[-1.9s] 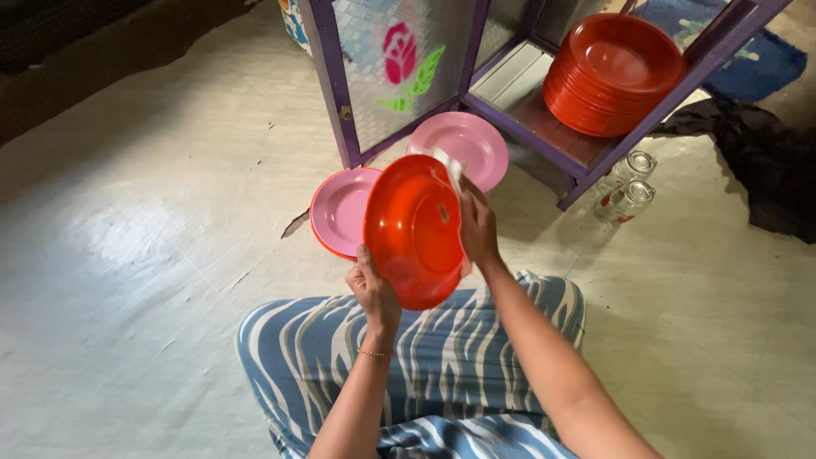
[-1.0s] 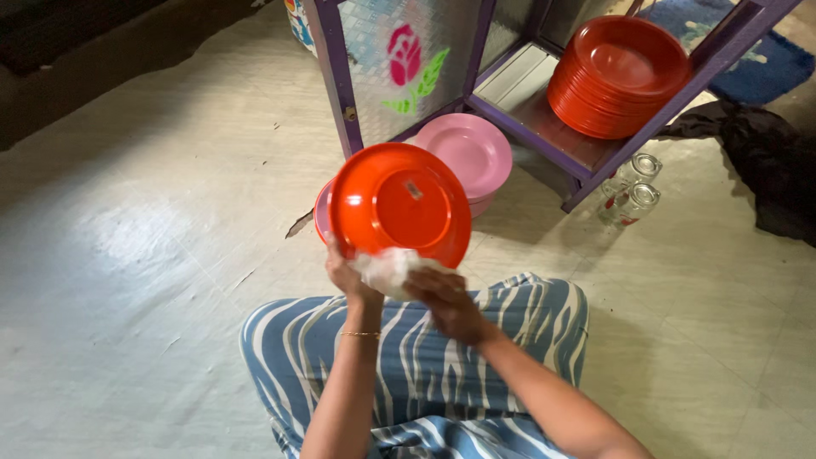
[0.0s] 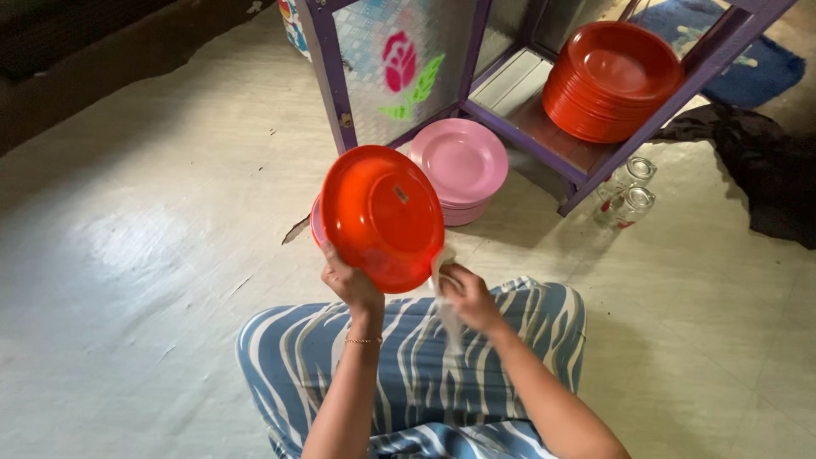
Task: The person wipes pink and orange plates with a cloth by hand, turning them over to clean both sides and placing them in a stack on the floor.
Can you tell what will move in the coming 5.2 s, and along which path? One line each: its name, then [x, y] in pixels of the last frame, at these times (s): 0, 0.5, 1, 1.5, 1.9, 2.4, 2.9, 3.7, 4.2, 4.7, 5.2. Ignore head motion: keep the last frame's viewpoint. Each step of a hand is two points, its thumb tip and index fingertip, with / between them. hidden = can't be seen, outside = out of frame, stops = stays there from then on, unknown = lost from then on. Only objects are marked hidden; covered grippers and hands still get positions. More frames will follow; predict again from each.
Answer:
orange plastic plate: [381, 218] [457, 218] [470, 164] [516, 118] [531, 95] [600, 38] stops
white cloth: [442, 270] [390, 203] [478, 260] [516, 177] [522, 145] [509, 203] [472, 236] [386, 241] [448, 210] [384, 200] [463, 310]
pink plastic plate: [316, 222] [316, 222] [316, 222] [316, 222] [316, 222] [316, 222] [374, 179] [418, 218] [381, 188] [420, 227] [363, 188]
left hand: [319, 239]/[355, 244] [385, 232]/[409, 243] [481, 225]/[468, 213] [485, 215]/[484, 184] [470, 215]/[471, 189] [365, 205]/[357, 192] [344, 224]/[321, 224] [422, 303]/[425, 284] [395, 286]/[395, 263] [427, 318]/[432, 285] [409, 287]/[402, 267]
right hand: [448, 279]/[441, 271] [415, 248]/[401, 227] [505, 201]/[478, 202] [531, 144]/[511, 143] [561, 111]/[532, 107] [526, 194]/[509, 191] [481, 228]/[471, 228] [405, 266]/[394, 245] [466, 235]/[466, 212] [406, 235]/[391, 205] [443, 278]/[447, 254]

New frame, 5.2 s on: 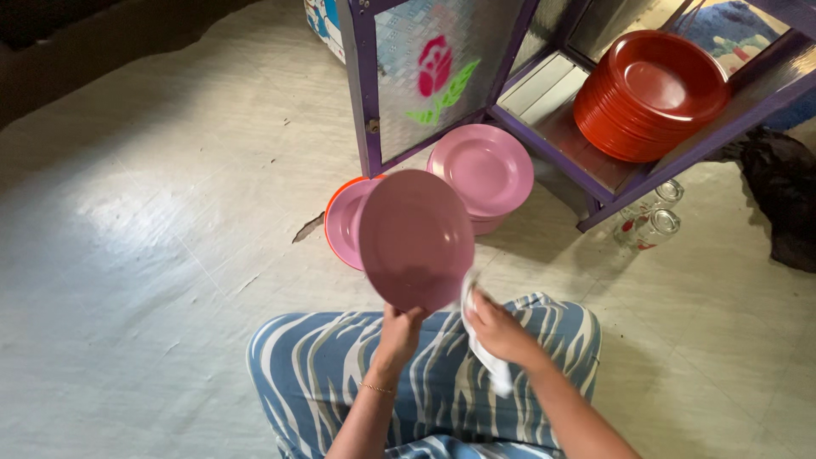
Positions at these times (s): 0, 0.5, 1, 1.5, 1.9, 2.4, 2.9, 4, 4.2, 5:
white cloth: [482, 342] [445, 197] [491, 224] [449, 220] [474, 327] [469, 199] [497, 245] [482, 281] [488, 201] [397, 311]
pink plastic plate: [416, 241] [472, 268] [436, 270] [478, 296] [432, 251] [478, 274] [423, 268] [432, 257] [487, 282] [468, 274]
left hand: [425, 311]/[419, 289] [452, 333]/[456, 309] [414, 331]/[416, 303] [454, 359]/[455, 319] [430, 315]/[426, 291] [456, 336]/[464, 310] [400, 324]/[404, 298] [431, 319]/[428, 296] [459, 343]/[463, 314] [436, 342]/[439, 309]
right hand: [463, 306]/[467, 280] [448, 258]/[436, 228] [517, 247]/[492, 235] [463, 251]/[458, 223] [462, 315]/[464, 287] [455, 247]/[469, 212] [520, 273]/[490, 263] [505, 292]/[483, 271] [465, 244]/[485, 207] [437, 321]/[422, 308]

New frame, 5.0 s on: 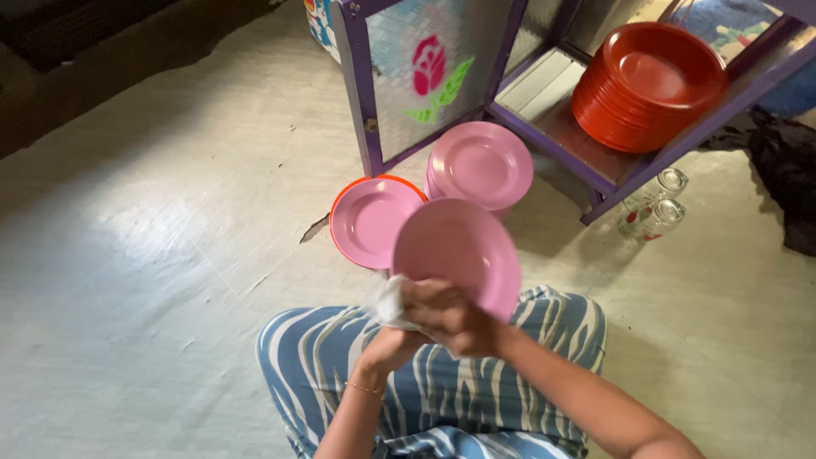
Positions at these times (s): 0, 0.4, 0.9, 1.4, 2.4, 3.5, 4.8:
white cloth: [393, 303] [464, 219] [494, 280] [489, 197] [399, 260] [413, 208] [466, 232]
pink plastic plate: [455, 264] [442, 279] [449, 271] [466, 272] [458, 254] [460, 266] [409, 253]
left hand: [433, 334]/[436, 303] [439, 344]/[438, 313] [401, 283]/[395, 265] [423, 268]/[438, 285] [392, 273]/[408, 289] [401, 268]/[417, 276] [340, 266]/[358, 262]
right hand: [432, 313]/[417, 300] [463, 244]/[470, 212] [493, 302]/[486, 282] [488, 223]/[498, 196] [422, 305]/[403, 281] [430, 246]/[424, 221] [486, 264]/[475, 247]

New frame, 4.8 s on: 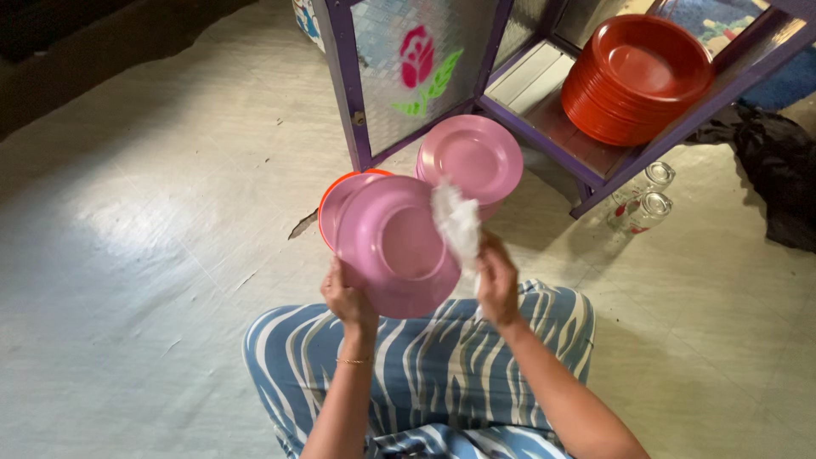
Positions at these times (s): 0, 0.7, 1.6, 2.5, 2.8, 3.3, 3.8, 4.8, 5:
white cloth: [456, 223] [466, 235] [381, 266] [442, 231] [395, 222] [499, 210] [519, 227] [466, 250] [456, 226]
pink plastic plate: [399, 246] [406, 244] [415, 240] [402, 239] [458, 257] [485, 200] [495, 164] [465, 155] [465, 155]
pink plastic plate: [340, 208] [340, 208] [340, 208] [340, 208] [340, 208] [340, 208] [340, 208] [356, 218] [372, 229]
left hand: [328, 261]/[346, 256] [346, 261]/[371, 282] [349, 253]/[373, 254] [333, 261]/[353, 245] [393, 253]/[406, 273] [474, 228]/[474, 225] [479, 208]/[488, 199] [339, 240]/[340, 244] [363, 268]/[354, 254]
right hand: [478, 256]/[466, 238] [462, 253]/[459, 256] [409, 309]/[393, 290] [462, 264]/[462, 229] [421, 254]/[408, 228] [483, 229]/[480, 225] [515, 228]/[511, 217] [472, 259]/[462, 247] [469, 254]/[461, 232]

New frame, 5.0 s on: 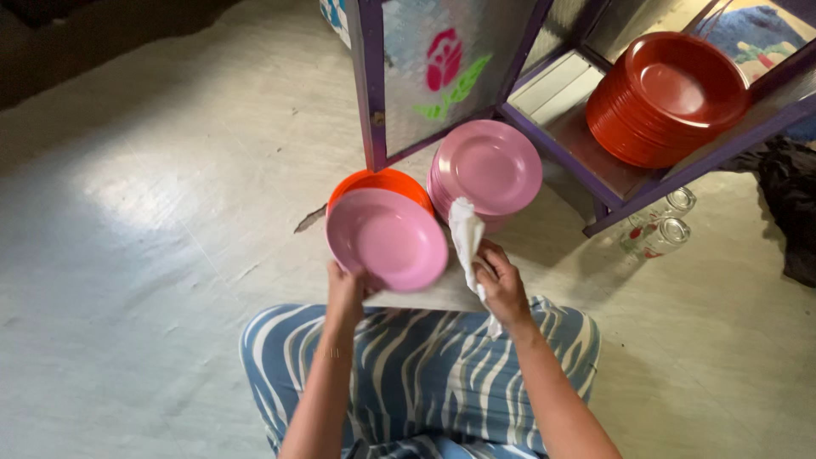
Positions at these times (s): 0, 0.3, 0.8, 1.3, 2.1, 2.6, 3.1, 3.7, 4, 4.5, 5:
white cloth: [467, 238] [406, 235] [485, 234] [414, 263] [471, 226] [469, 236] [406, 271] [479, 353] [464, 226] [498, 241] [443, 235]
pink plastic plate: [386, 240] [445, 293] [410, 279] [465, 324] [446, 279] [429, 275] [477, 308] [393, 258] [461, 289] [433, 279] [477, 310]
left hand: [366, 271]/[357, 256] [423, 337]/[427, 316] [390, 333]/[397, 297] [434, 383]/[448, 347] [438, 347]/[435, 313] [412, 341]/[418, 315] [441, 371]/[453, 340] [411, 326]/[402, 306] [447, 357]/[441, 324] [418, 342]/[420, 312] [450, 378]/[459, 337]
right hand: [478, 268]/[471, 244] [429, 268]/[416, 243] [508, 274]/[481, 258] [440, 282]/[425, 252] [475, 241]/[486, 221] [488, 256]/[475, 248] [425, 319]/[403, 290] [461, 330]/[459, 319] [465, 254]/[468, 225] [509, 270]/[479, 268] [449, 272]/[442, 244]

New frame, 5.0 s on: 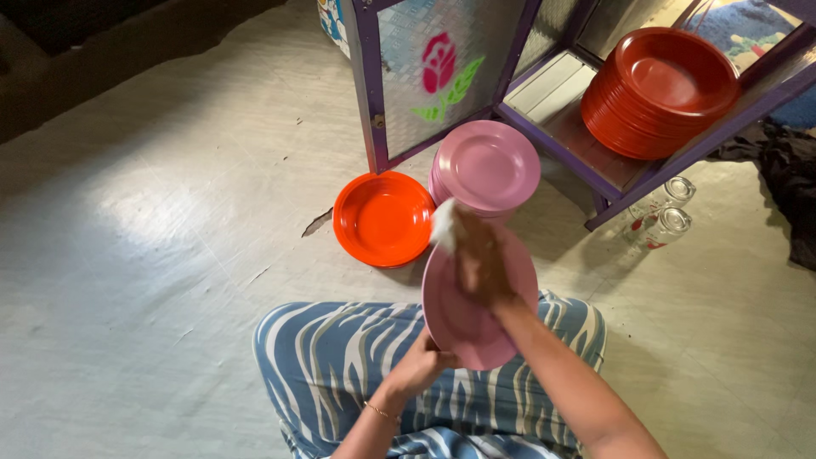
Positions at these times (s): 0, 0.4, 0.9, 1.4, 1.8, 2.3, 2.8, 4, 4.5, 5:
white cloth: [445, 226] [467, 319] [477, 221] [456, 280] [394, 331] [480, 222] [486, 230] [530, 196] [470, 188] [445, 268]
pink plastic plate: [479, 296] [420, 261] [463, 285] [423, 276] [464, 284] [438, 277] [430, 263] [452, 262] [459, 268] [436, 231]
left hand: [457, 364]/[464, 326] [428, 325]/[422, 298] [445, 338]/[447, 313] [410, 336]/[413, 309] [431, 345]/[435, 316] [432, 350]/[432, 315] [423, 338]/[420, 311] [391, 261]/[411, 279] [411, 269]/[422, 293] [370, 266]/[402, 270]
right hand: [452, 261]/[444, 234] [461, 306]/[462, 306] [462, 252]/[479, 214] [480, 285]/[454, 278] [425, 347]/[400, 327] [471, 243]/[486, 214] [471, 255]/[491, 223] [533, 205]/[528, 202] [490, 211]/[478, 192] [441, 301]/[443, 268]

